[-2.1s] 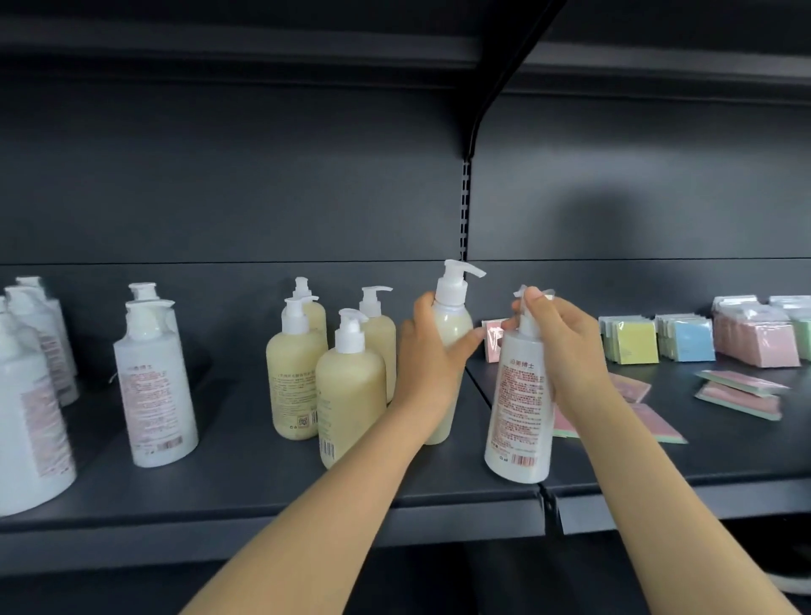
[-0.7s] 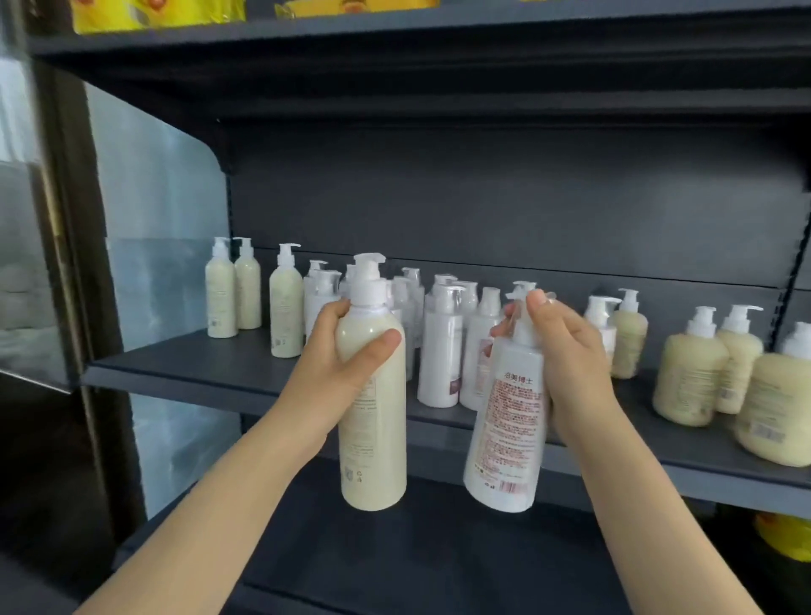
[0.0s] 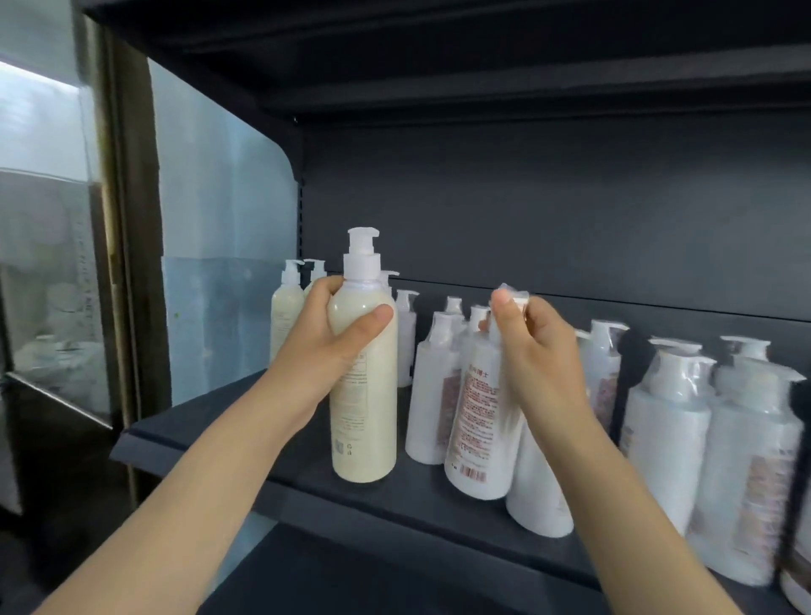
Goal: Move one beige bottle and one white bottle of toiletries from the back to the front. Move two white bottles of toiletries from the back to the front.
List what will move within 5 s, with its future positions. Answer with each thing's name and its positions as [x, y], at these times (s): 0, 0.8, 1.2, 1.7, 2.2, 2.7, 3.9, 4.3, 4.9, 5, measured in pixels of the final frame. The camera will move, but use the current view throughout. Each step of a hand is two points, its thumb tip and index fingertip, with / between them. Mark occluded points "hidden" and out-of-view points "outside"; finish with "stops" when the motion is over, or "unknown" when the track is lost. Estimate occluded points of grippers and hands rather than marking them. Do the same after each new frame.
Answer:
tall cream pump bottle: [362, 374] [308, 346] [297, 355] [305, 360] [272, 336] stops
white pump bottle with red text: [488, 412] [492, 433] [461, 404] stops
small white pump bottle: [404, 340] [404, 340] [404, 340] [404, 340] [404, 340] [404, 340] [412, 325] [413, 322] [458, 281] [471, 289]
small white pump bottle: hidden [427, 339] [427, 339] [427, 339] [427, 339] [427, 339] [437, 334] [440, 340] [520, 305] [543, 317]
left hand: [387, 299]/[367, 281] [290, 284]/[290, 268] [274, 301]/[280, 282] [287, 311]/[290, 293] [249, 317]/[248, 312] [312, 250]/[304, 251] [416, 302]/[398, 300] [423, 300]/[412, 293] [480, 236]/[467, 233] [491, 246]/[476, 243]
right hand: [500, 288]/[515, 339] [445, 333]/[472, 311] [298, 345]/[315, 339] [267, 353]/[281, 341] [285, 364]/[311, 356] [404, 321]/[431, 308] [435, 310]/[456, 316] [438, 313]/[452, 314] [532, 265]/[534, 263] [552, 278]/[553, 274]

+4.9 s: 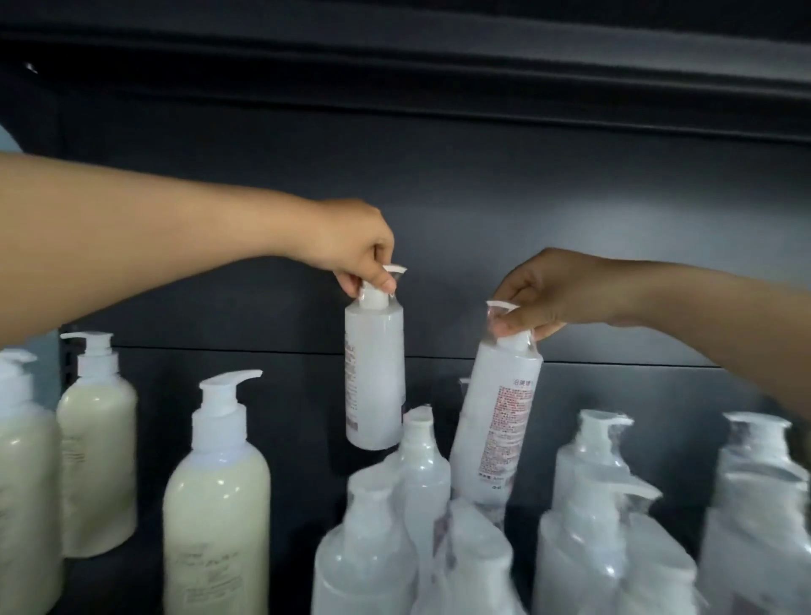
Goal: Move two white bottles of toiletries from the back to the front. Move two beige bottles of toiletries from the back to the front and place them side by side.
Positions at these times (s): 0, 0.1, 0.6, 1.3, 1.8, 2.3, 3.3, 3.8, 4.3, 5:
small white pump bottle: [374, 365] [399, 377] [419, 414] [398, 424] [459, 456] hidden hidden hidden hidden hidden
small white pump bottle: [497, 416] [533, 432] [552, 446] [543, 448] [612, 534] [612, 534] hidden hidden hidden hidden
left hand: [401, 287]/[378, 281] [418, 302]/[393, 296] [431, 378]/[413, 367] [416, 397]/[399, 384] [513, 292]/[478, 289] outside unknown
right hand: [490, 333]/[488, 328] [519, 350]/[516, 344] [525, 413]/[529, 393] [531, 397]/[528, 395] [672, 353]/[659, 329] unknown

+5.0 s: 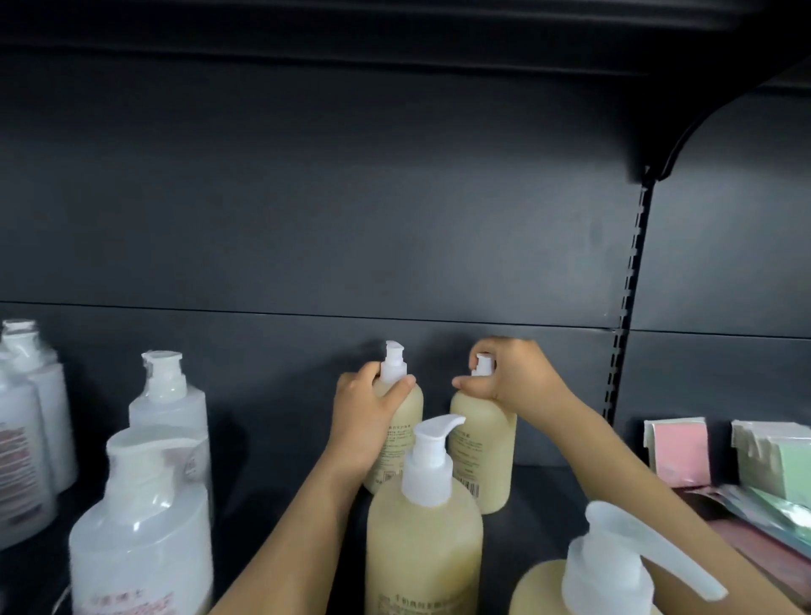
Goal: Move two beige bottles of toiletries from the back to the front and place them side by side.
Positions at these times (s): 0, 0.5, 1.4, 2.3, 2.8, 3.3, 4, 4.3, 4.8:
squat beige pump bottle: [397, 425] [391, 412] [398, 409] [395, 411] [395, 411] [392, 411] [372, 423] stops
squat beige pump bottle: [483, 441] [462, 424] [460, 418] [459, 419] [457, 418] [454, 415] [431, 417] [426, 416] [441, 427]
left hand: [408, 373]/[399, 375] [420, 420]/[355, 376] [419, 425]/[374, 401] [406, 436]/[369, 412] [413, 433]/[371, 407] [411, 426]/[369, 399] [379, 415]/[351, 391] [384, 416]/[349, 395] [365, 397]/[347, 395]
right hand: [451, 381]/[475, 374] [443, 397]/[487, 360] [461, 423]/[470, 399] [436, 427]/[469, 397] [430, 432]/[473, 405] [441, 433]/[473, 408] [449, 433]/[446, 413] [433, 435]/[445, 413] [463, 418]/[474, 388]

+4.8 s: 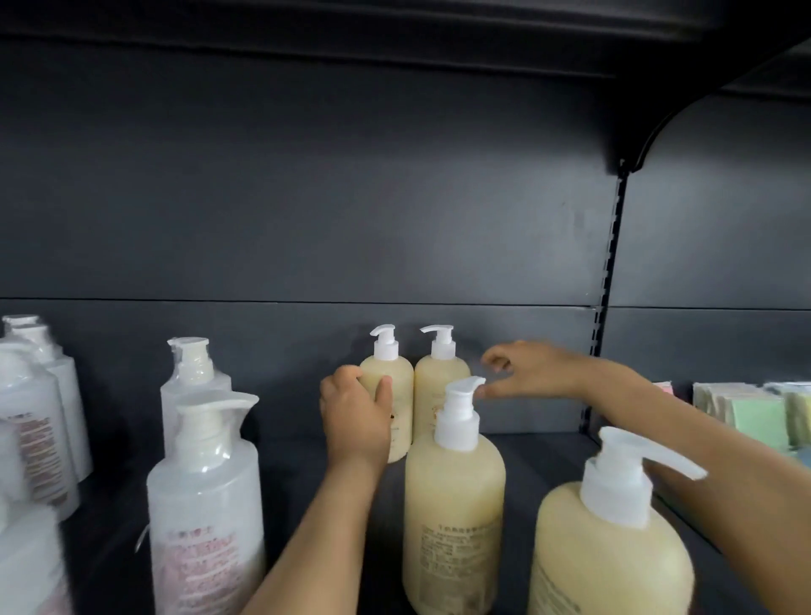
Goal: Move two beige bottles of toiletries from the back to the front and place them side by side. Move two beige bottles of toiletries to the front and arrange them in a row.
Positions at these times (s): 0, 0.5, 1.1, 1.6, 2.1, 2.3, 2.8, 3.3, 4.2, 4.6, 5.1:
squat beige pump bottle: [454, 514] [454, 514] [454, 514] [456, 497] [498, 440] [499, 417] [491, 403] [485, 405] [483, 404] stops
squat beige pump bottle: [612, 552] [612, 552] [612, 552] [601, 565] [582, 453] [564, 427] [540, 404] [538, 406] [540, 406] [535, 409] [531, 405]
left hand: [381, 377]/[362, 377] [425, 318]/[400, 299] [471, 492]/[411, 454] [521, 473]/[462, 437] [537, 417]/[492, 396] [523, 389]/[485, 374] [515, 367]/[488, 371] [515, 347]/[487, 345] [506, 342]/[507, 336] [533, 333]/[495, 339] [493, 339]/[502, 326]
right hand: [473, 391]/[479, 365] [567, 343]/[585, 312] [634, 608]/[644, 541] [577, 549]/[603, 489] [566, 438]/[584, 407] [554, 418]/[566, 394] [538, 391]/[550, 357] [553, 381]/[561, 360] [562, 346]/[546, 329] [548, 343]/[553, 345] [546, 355]/[545, 343]

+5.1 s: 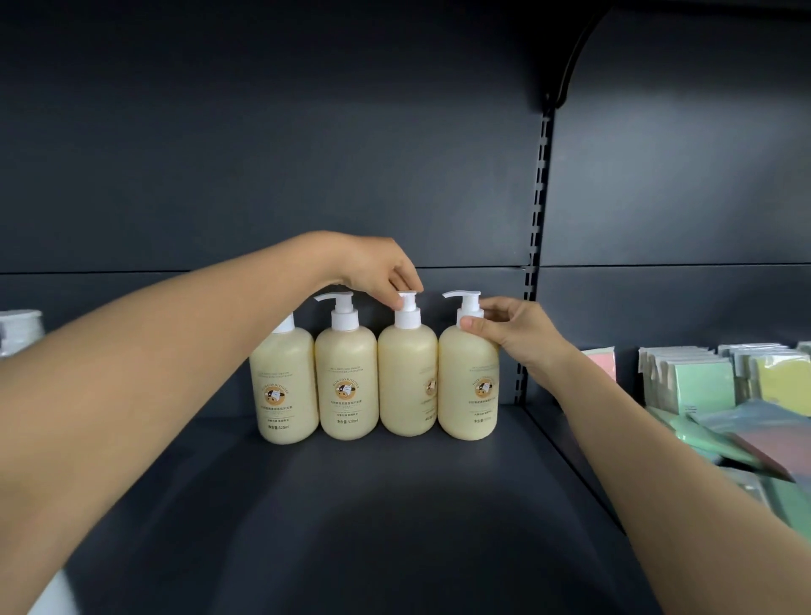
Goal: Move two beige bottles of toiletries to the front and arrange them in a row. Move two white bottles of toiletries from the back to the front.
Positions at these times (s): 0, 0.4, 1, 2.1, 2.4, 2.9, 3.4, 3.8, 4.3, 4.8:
squat beige pump bottle: [408, 375] [409, 376] [408, 376] [403, 350] [403, 350] [403, 350] [403, 350] hidden hidden hidden
squat beige pump bottle: [469, 377] [470, 375] [468, 373] [461, 348] [461, 348] [461, 348] [461, 348] hidden hidden hidden
left hand: [400, 305]/[417, 291] [418, 306]/[409, 305] [416, 318]/[414, 293] [315, 315]/[274, 310] unknown
right hand: [459, 321]/[460, 308] [463, 322]/[464, 305] [459, 319]/[461, 305] [439, 385]/[458, 342] [47, 580]/[244, 412] unknown

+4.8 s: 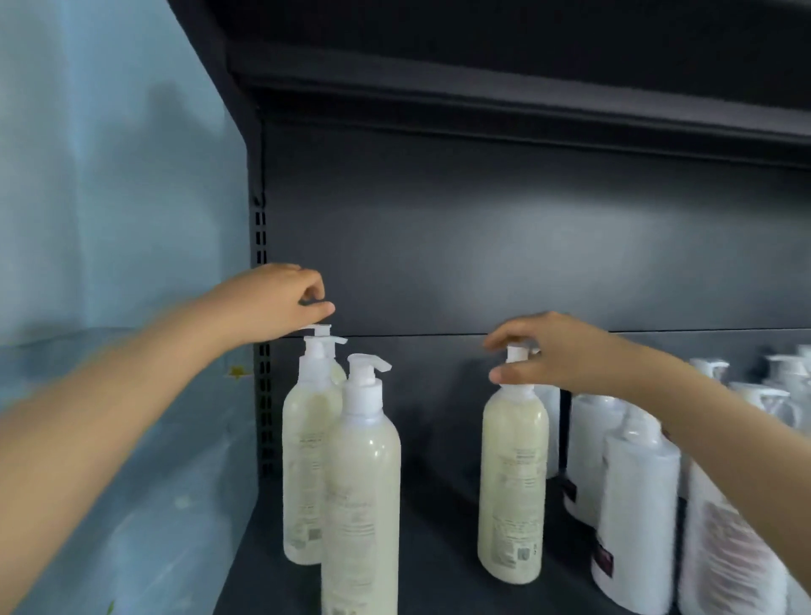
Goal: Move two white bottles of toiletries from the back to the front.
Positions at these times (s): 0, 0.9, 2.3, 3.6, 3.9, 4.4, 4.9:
tall cream pump bottle: [361, 507] [361, 507] [362, 512] [483, 412] stops
tall cream pump bottle: [513, 479] [399, 405] [377, 416] stops
tall cream pump bottle: [308, 459] [308, 459] [313, 464] [419, 415] stops
tall cream pump bottle: [332, 378] [334, 382] [323, 429] stops
left hand: [336, 303]/[321, 303] [336, 331]/[331, 332] [342, 347]/[332, 354] [443, 337]/[421, 336] [439, 323]/[418, 320] [327, 318]/[297, 317] [297, 395]/[277, 385]
right hand: [482, 371]/[474, 345] [380, 340]/[387, 315] [335, 399]/[351, 388] [479, 349]/[480, 340] [492, 342]/[486, 329] [444, 347]/[439, 312] [369, 380]/[389, 368]

